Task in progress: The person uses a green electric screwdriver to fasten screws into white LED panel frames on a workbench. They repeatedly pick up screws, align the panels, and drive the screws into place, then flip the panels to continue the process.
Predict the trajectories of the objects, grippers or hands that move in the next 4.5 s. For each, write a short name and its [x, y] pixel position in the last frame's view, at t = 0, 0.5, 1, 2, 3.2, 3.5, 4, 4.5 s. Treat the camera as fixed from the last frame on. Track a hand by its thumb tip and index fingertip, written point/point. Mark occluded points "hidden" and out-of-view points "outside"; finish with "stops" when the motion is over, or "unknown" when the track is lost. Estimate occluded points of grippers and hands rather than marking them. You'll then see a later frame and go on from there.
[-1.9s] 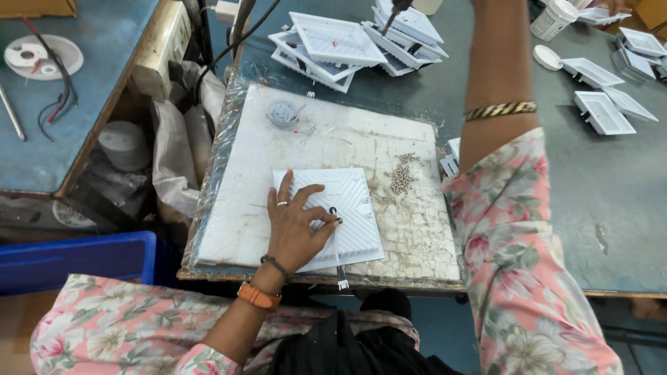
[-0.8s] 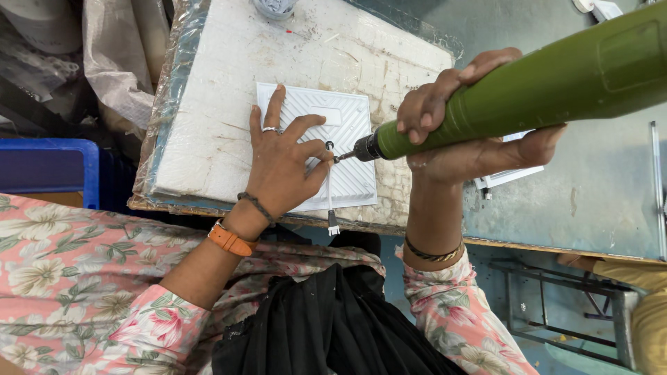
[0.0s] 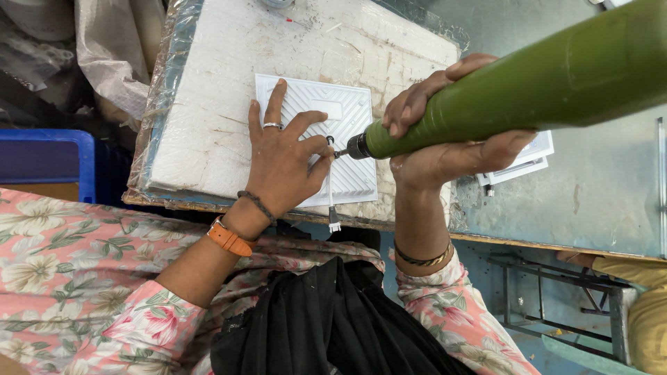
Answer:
green electric screwdriver: [521, 92] [525, 89] [520, 88] [566, 31] [653, 28] outside outside hidden
white square LED panel: [317, 141] [316, 146] [315, 142] [321, 134] outside outside outside outside
white square LED panel: [529, 148] [529, 148] [529, 148] [529, 148] [529, 148] [529, 148] [529, 148] [495, 121]
left hand: [324, 159]/[318, 164] [339, 189]/[318, 154] [337, 186]/[319, 154] [317, 224]/[338, 168] outside outside [310, 159]/[312, 145] [321, 180]/[308, 180]
right hand: [531, 145]/[451, 81] [547, 136]/[457, 77] [546, 126]/[442, 91] [613, 62]/[530, 24] outside/[648, 1] outside outside [451, 148]/[463, 138]

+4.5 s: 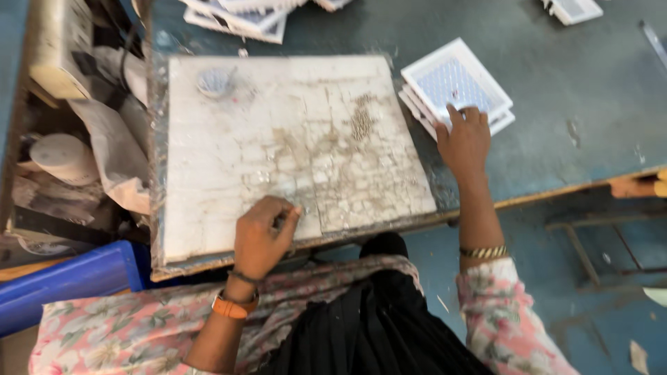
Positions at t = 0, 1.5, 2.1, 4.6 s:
white square LED panel: [455, 87] [305, 213] [301, 217] [318, 218]
left hand: [298, 211]/[289, 215] [327, 287]/[294, 233] [306, 269]/[294, 238] [329, 118]/[339, 117]
right hand: [437, 127]/[446, 111] [321, 266]/[323, 213] [319, 271]/[323, 214] unknown

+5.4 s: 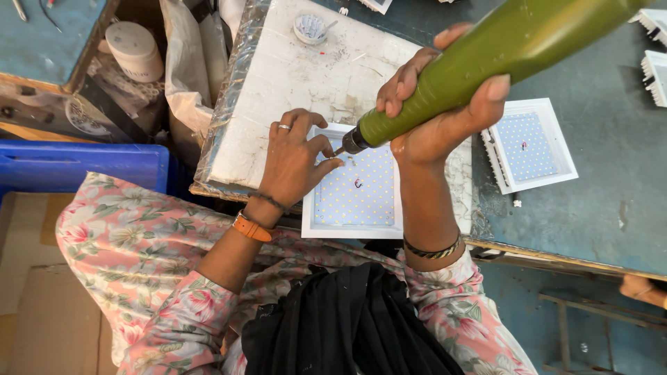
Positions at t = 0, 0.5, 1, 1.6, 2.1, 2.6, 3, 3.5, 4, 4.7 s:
green electric screwdriver: [485, 57] [476, 58] [430, 53] [412, 53] [411, 52] [544, 74] [565, 89] [593, 109] [565, 102] [489, 78]
white square LED panel: [354, 182] [353, 185] [352, 185] [352, 186] [350, 184] [357, 187] [351, 187] [350, 186] [345, 188] [341, 187]
left hand: [338, 167]/[324, 159] [337, 168]/[323, 162] [330, 168]/[323, 145] [330, 168]/[322, 147] [330, 167]/[324, 144] [350, 158]/[340, 168] [371, 163]/[364, 159] [384, 179]/[373, 174] [383, 172]/[382, 165] [378, 176]/[384, 148]
right hand: [513, 85]/[437, 49] [490, 88]/[424, 52] [430, 71]/[392, 40] [410, 74]/[376, 47] [417, 67]/[382, 38] [584, 80]/[521, 48] [609, 102]/[538, 65] [605, 138]/[532, 87] [562, 125]/[514, 83] [492, 88]/[464, 65]

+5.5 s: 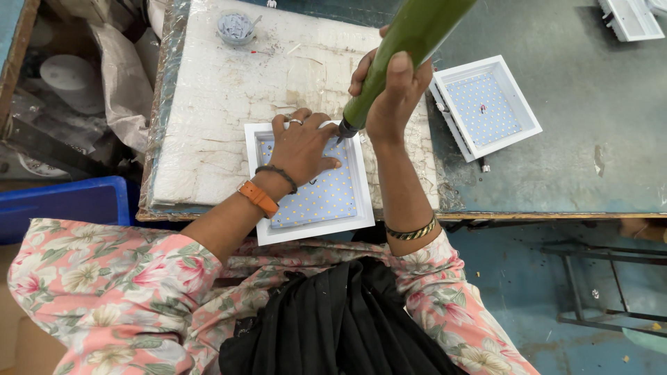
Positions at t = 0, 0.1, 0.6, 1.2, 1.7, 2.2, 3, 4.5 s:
green electric screwdriver: [404, 44] [434, 49] [448, 68] [467, 160] [462, 161] [444, 157] [451, 159] [360, 190]
white square LED panel: [310, 181] [309, 182] [312, 180] [293, 176] [293, 178] [297, 176] [300, 177] [284, 192]
left hand: [339, 167]/[339, 135] [329, 158]/[331, 139] [305, 159]/[305, 163] [343, 226]/[327, 226] [342, 225]/[332, 225] [344, 239]/[339, 206] [342, 236]/[335, 189] [288, 253]/[274, 252]
right hand: [400, 53]/[381, 32] [446, 50]/[411, 24] [472, 80]/[422, 53] [568, 185]/[466, 127] [552, 200]/[455, 133] [458, 194]/[413, 141] [474, 201]/[424, 141] [470, 217]/[353, 147]

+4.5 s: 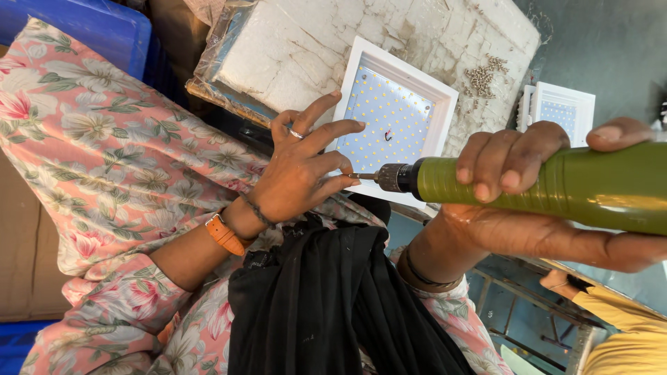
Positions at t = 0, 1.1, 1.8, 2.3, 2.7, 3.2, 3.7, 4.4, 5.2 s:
green electric screwdriver: [547, 185] [526, 179] [570, 148] outside outside outside outside outside [663, 100]
white square LED panel: [388, 127] [381, 129] [387, 135] [395, 142] [393, 140] [395, 138] [401, 145] [403, 150] [399, 151]
left hand: [354, 190]/[340, 181] [340, 188]/[337, 163] [346, 188]/[355, 135] [364, 183]/[377, 138] [367, 186]/[374, 139] [372, 183]/[375, 136] [377, 202]/[382, 142] [383, 210]/[387, 148] [387, 211]/[387, 150]
right hand: outside/[603, 147] [569, 244]/[504, 141] [606, 221]/[535, 115] outside [651, 30]/outside [654, 20]/outside outside/[651, 37] outside/[638, 73] [661, 140]/[601, 79]

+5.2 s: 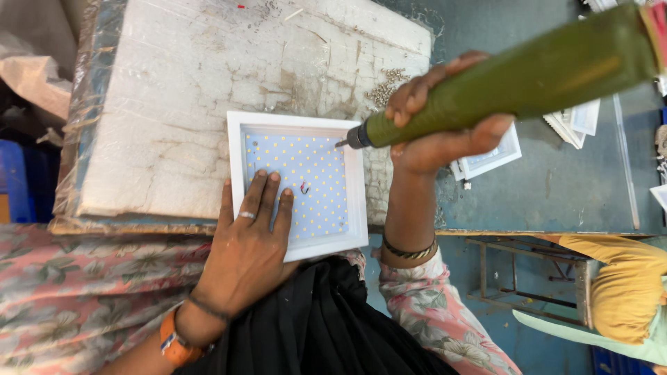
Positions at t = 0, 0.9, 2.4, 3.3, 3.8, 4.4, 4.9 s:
green electric screwdriver: [511, 85] [514, 228] [642, 196] [554, 109] [535, 104] [551, 107] [545, 101]
white square LED panel: [299, 185] [296, 178] [328, 93] [273, 145] [268, 137] [276, 140] [269, 143]
left hand: [306, 249]/[285, 189] [308, 245]/[281, 190] [287, 129]/[295, 116] [300, 184]/[283, 158] [299, 180]/[283, 156] [300, 172]/[289, 156] [295, 180]/[282, 161]
right hand: [518, 129]/[454, 73] [568, 282]/[493, 201] outside/[599, 179] [559, 163]/[465, 80] [521, 164]/[442, 73] [555, 158]/[468, 62] [549, 160]/[454, 62]

